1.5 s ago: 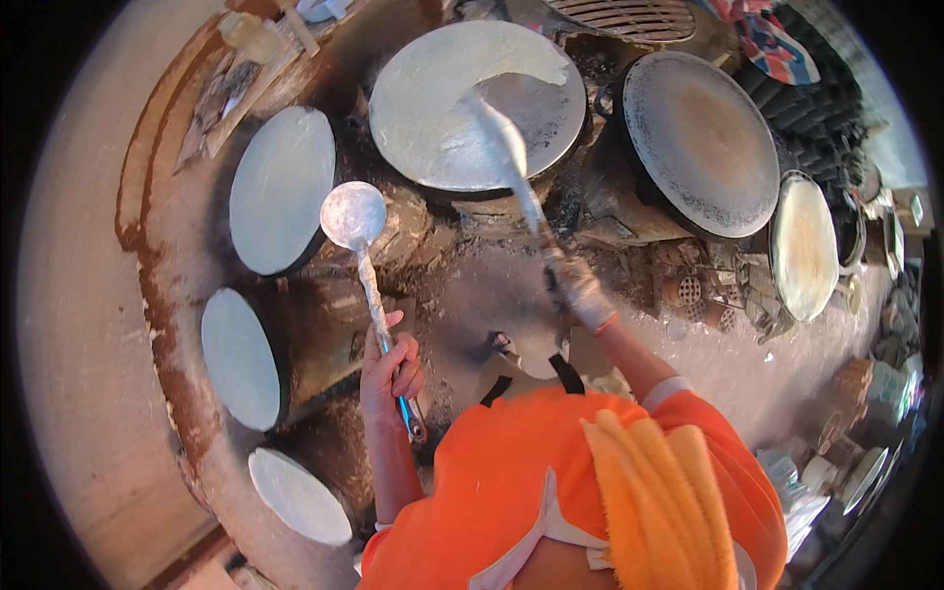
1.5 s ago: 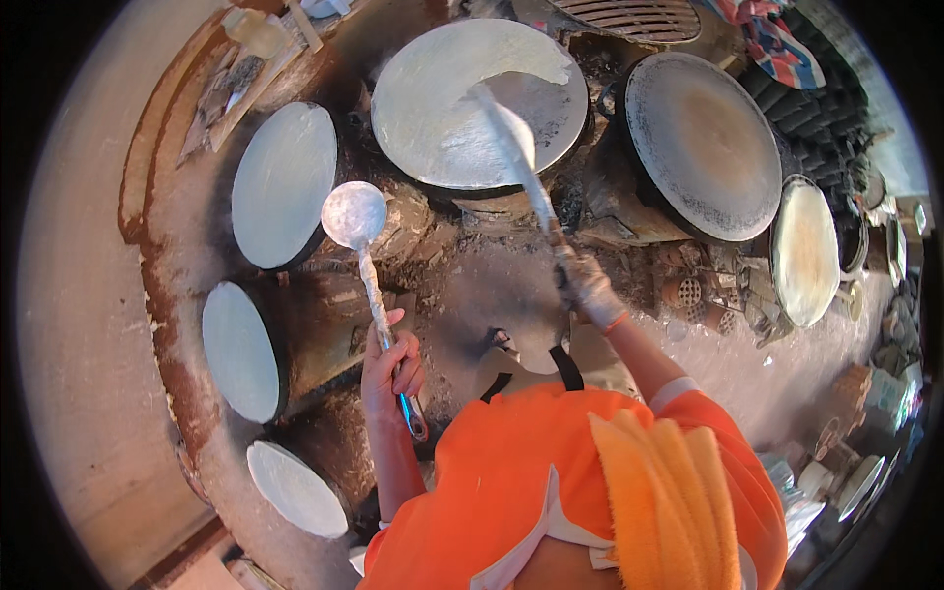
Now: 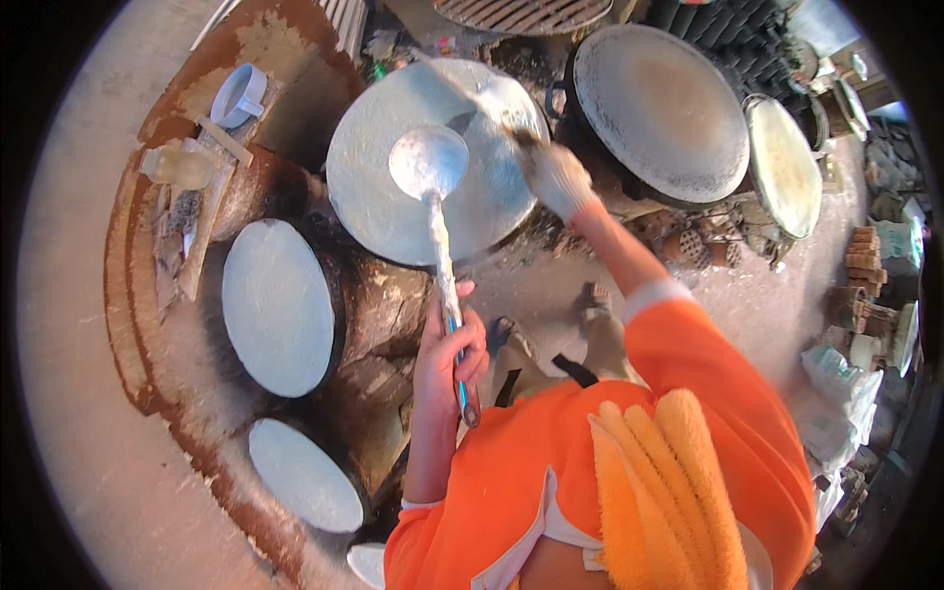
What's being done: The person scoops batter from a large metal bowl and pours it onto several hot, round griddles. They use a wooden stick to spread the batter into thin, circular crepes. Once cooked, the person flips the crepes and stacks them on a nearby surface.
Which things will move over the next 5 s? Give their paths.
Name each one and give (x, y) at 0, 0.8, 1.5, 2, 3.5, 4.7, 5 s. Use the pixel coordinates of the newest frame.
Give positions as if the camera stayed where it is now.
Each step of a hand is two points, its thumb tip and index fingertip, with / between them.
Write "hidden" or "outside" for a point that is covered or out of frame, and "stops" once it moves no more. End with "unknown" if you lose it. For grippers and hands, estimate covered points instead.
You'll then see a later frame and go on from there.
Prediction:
long-handled metal ladle: (443, 254) (411, 336) (408, 248) (413, 269) (587, 580) (670, 574) outside
long flat batter spreader stick: (490, 109) (537, 162) (491, 144) (479, 190) (433, 487) (638, 584) outside
left hand: (476, 326)/(469, 285) (456, 386)/(439, 350) (412, 266)/(423, 248) (433, 287)/(434, 289) (608, 574)/(594, 567) (678, 569)/(681, 570) outside
right hand: (538, 159)/(543, 148) (551, 228)/(553, 220) (542, 199)/(530, 184) (524, 249)/(518, 237) (490, 456)/(481, 457) (625, 571)/(629, 579) outside

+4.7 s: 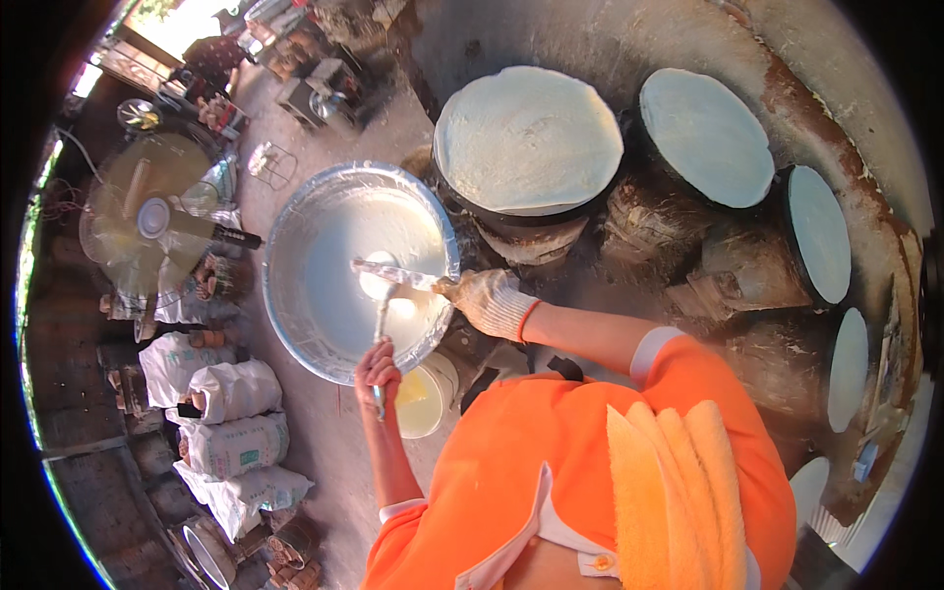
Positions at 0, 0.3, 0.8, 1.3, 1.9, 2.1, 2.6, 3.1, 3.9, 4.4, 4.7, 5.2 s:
long-handled metal ladle: (381, 324) (286, 312) (200, 234) (271, 296) (226, 220) (313, 264) (385, 283) (751, 507) outside outside outside outside
long flat batter spreader stick: (417, 280) (346, 234) (246, 131) (453, 220) (439, 220) (465, 244) (591, 271) (708, 518) outside outside outside outside
left hand: (377, 341)/(374, 346) (285, 324)/(283, 334) (216, 260)/(234, 255) (263, 303)/(280, 305) (220, 243)/(243, 237) (302, 275)/(319, 271) (385, 315)/(400, 315) (735, 497)/(723, 504) outside outside outside outside
right hand: (474, 300)/(444, 281) (425, 249)/(390, 231) (329, 172)/(306, 143) (506, 257)/(505, 244) (500, 266)/(493, 244) (517, 287)/(512, 263) (610, 343)/(612, 318) (666, 521)/(672, 518) outside outside outside outside

